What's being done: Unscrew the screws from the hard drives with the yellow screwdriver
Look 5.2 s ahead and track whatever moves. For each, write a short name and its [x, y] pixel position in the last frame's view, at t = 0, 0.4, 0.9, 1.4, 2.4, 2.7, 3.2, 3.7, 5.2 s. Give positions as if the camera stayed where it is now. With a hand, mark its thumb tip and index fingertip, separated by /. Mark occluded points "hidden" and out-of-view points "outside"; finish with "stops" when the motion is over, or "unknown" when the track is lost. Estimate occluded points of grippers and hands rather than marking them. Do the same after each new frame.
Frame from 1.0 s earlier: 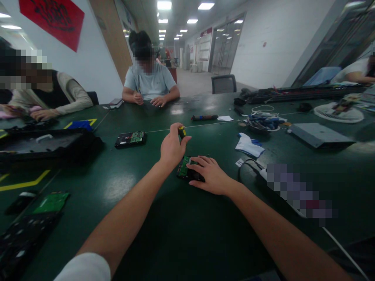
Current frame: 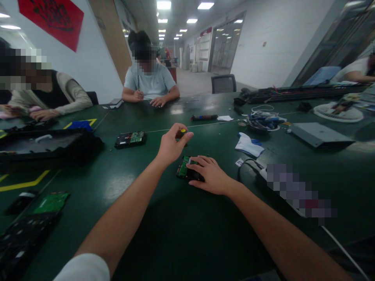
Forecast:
yellow and black screwdriver: [182, 136] [186, 139] [188, 142] [185, 142] [180, 140] [177, 141] [183, 143] [187, 143] [184, 142]
left hand: [192, 133]/[187, 133] [193, 130]/[194, 135] [191, 130]/[189, 135] [186, 132]/[190, 137] [182, 131]/[184, 134] [181, 132]/[183, 132] [189, 136]/[187, 136] [193, 133]/[192, 136] [188, 132]/[188, 135]

